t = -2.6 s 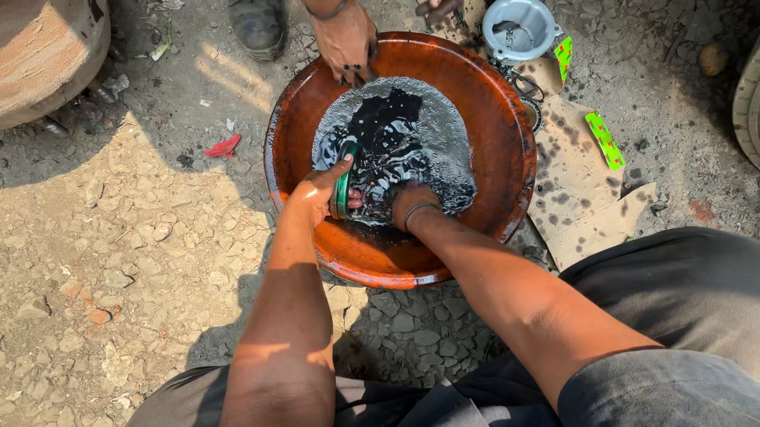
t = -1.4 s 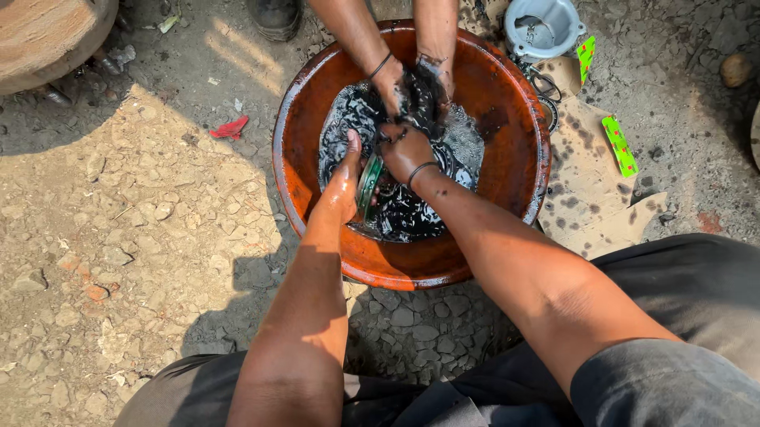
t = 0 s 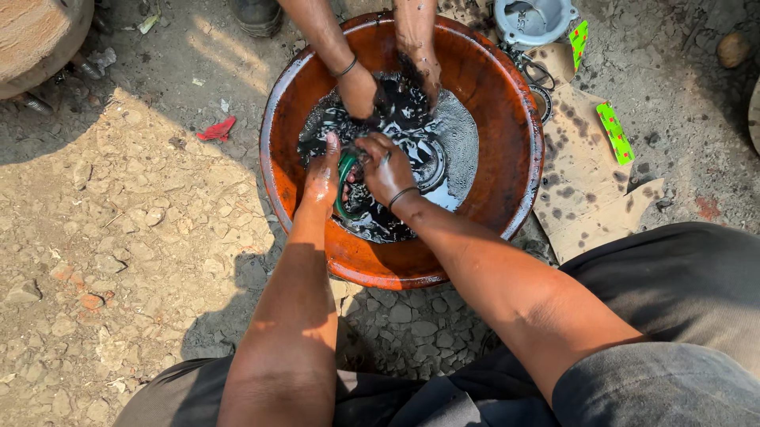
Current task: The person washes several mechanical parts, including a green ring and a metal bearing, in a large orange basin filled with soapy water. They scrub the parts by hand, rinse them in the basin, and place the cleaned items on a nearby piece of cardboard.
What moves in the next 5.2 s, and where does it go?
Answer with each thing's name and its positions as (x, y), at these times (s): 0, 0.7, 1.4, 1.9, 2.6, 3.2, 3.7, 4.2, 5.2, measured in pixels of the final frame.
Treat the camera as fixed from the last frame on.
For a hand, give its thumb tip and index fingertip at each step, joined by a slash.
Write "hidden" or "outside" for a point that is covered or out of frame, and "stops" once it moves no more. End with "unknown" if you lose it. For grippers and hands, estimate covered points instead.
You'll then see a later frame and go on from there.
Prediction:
green ring seal: (350, 186) (350, 174) (342, 183) (349, 187) (343, 192) (345, 186) (354, 173) (343, 177) (346, 171)
left hand: (330, 135)/(349, 169) (332, 151)/(339, 156) (326, 152)/(336, 153) (336, 150)/(342, 152) (331, 161)/(340, 171) (336, 154)/(341, 169) (334, 149)/(342, 152) (322, 148)/(333, 159) (337, 145)/(343, 152)
right hand: (372, 155)/(361, 139) (381, 215)/(388, 201) (365, 186)/(364, 166) (372, 153)/(363, 144) (356, 173)/(356, 174) (367, 167)/(368, 162) (376, 225)/(371, 215) (369, 205)/(367, 199) (350, 168)/(354, 160)

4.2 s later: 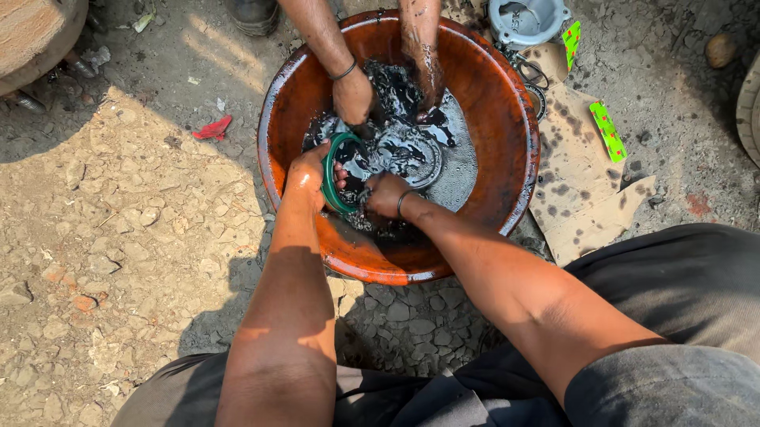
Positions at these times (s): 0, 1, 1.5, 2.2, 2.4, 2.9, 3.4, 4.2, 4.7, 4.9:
green ring seal: (344, 173) (348, 167) (350, 168) (333, 164) (332, 168) (352, 189) (352, 192) (350, 196) (350, 190) (350, 189)
left hand: (324, 143)/(335, 155) (339, 140)/(345, 148) (334, 139)/(345, 147) (317, 131)/(337, 159) (306, 124)/(319, 135) (336, 144)/(344, 172) (336, 147)/(347, 170) (336, 153)/(348, 171) (338, 144)/(350, 171) (333, 148)/(338, 166)
right hand: (370, 201)/(368, 196) (352, 164)/(356, 156) (375, 203)/(374, 199) (387, 209)/(383, 192) (384, 214)/(373, 205) (368, 166)/(357, 149) (367, 168)/(356, 155) (365, 183)/(353, 165) (369, 172)/(359, 157) (361, 191)/(345, 181)

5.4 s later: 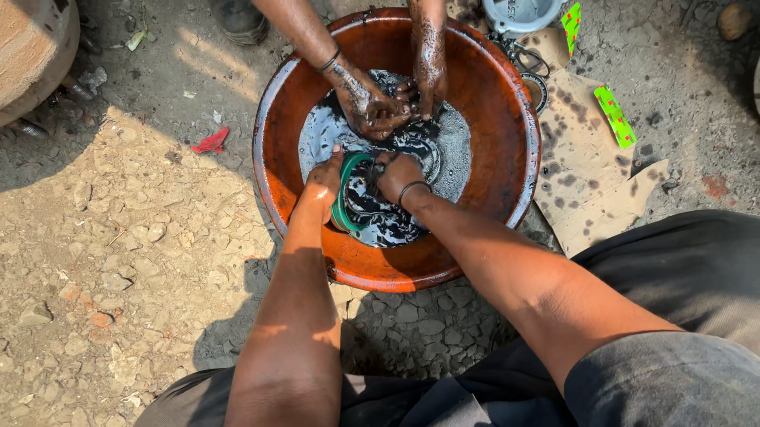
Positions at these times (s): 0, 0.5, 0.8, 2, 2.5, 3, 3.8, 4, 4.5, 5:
green ring seal: (359, 192) (351, 173) (349, 177) (358, 175) (379, 156) (346, 176) (356, 176) (350, 180) (348, 171) (342, 163)
left hand: (335, 147)/(336, 164) (327, 129)/(339, 151) (328, 131)/(332, 145) (337, 135)/(352, 131) (355, 155)/(344, 142) (345, 143)/(334, 149) (340, 145)/(351, 150) (340, 137)/(349, 146) (329, 129)/(337, 150) (319, 124)/(330, 134)
right hand: (375, 173)/(377, 165) (356, 194)/(342, 175) (355, 176)/(341, 160) (414, 209)/(416, 202) (435, 210)/(432, 201) (408, 221)/(406, 215) (351, 168)/(346, 156) (369, 204)/(356, 194) (393, 196)/(398, 189) (385, 207)/(385, 200)

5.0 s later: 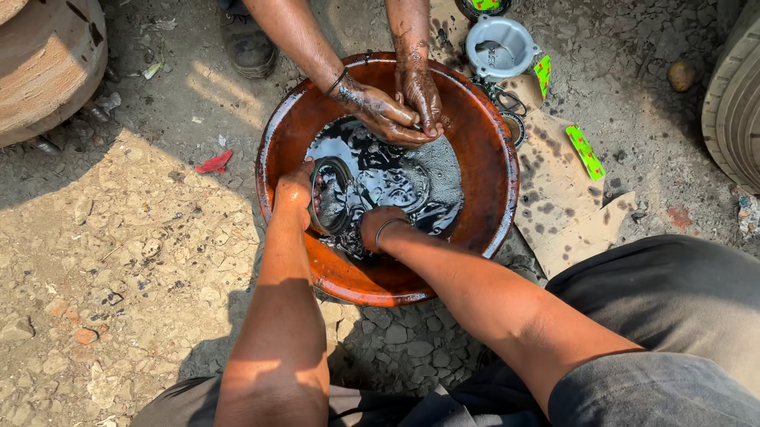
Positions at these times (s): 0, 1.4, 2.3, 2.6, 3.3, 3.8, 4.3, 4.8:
green ring seal: (330, 197) (341, 187) (332, 202) (336, 190) (345, 190) (357, 196) (335, 202) (322, 206)
left hand: (310, 161)/(320, 170) (317, 152)/(327, 167) (325, 158)/(326, 179) (322, 152)/(323, 171) (329, 152)/(332, 172) (328, 168)/(329, 168) (314, 165)/(308, 181) (303, 163)/(317, 180)
right hand: (371, 240)/(370, 233) (343, 206)/(348, 217) (354, 201)/(334, 185) (349, 224)/(331, 209) (349, 223)/(338, 216) (352, 175)/(351, 174) (383, 178)/(386, 181) (372, 248)/(369, 235)

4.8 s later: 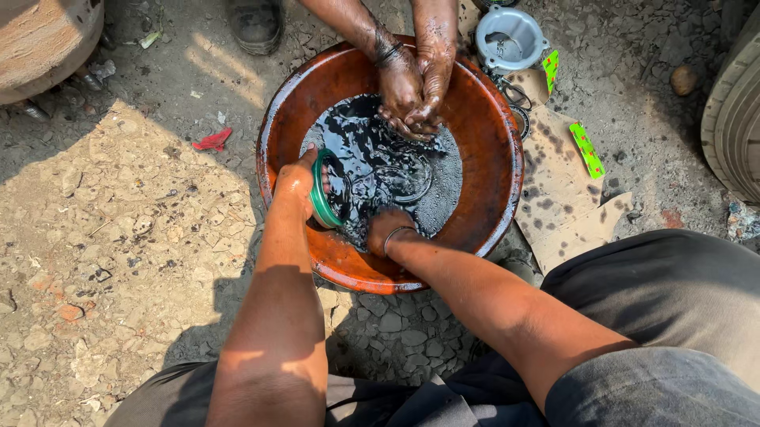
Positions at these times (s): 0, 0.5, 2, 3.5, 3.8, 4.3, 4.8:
green ring seal: (329, 189) (333, 186) (358, 168) (596, 142) (579, 178) (581, 172) (581, 172)
left hand: (312, 144)/(325, 163) (317, 147)/(334, 164) (349, 129)/(353, 152) (425, 198)/(409, 155) (418, 205)/(406, 173) (386, 186)/(386, 178) (405, 181)/(392, 177)
right hand: (375, 234)/(372, 222) (377, 225)/(374, 220) (352, 176)/(358, 200) (628, 147)/(628, 158) (601, 181)/(610, 195) (487, 134)/(469, 86) (435, 152)/(441, 147)

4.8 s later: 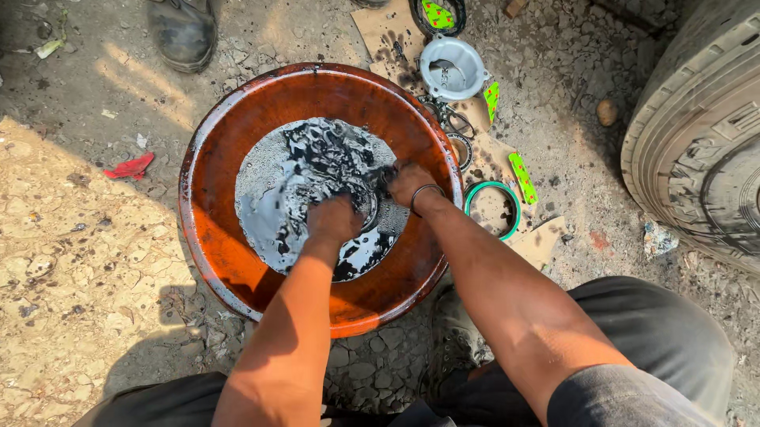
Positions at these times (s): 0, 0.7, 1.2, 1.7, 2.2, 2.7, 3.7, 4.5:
metal roller bearing: (351, 209) (353, 203) (347, 223) (348, 220) (350, 218) (339, 217) stops
left hand: (360, 214)/(348, 209) (356, 209)/(355, 205) (332, 191)/(332, 205) (341, 183)/(340, 202) (343, 180)/(339, 202) (331, 186)/(332, 202) (335, 191)/(332, 195) (330, 191)/(327, 195)
right hand: (391, 182)/(396, 175) (394, 191)/(390, 176) (377, 211)/(368, 201) (371, 241)/(373, 231) (376, 239)/(379, 229) (365, 198)/(361, 184) (357, 189)/(353, 177) (348, 183)/(348, 178)

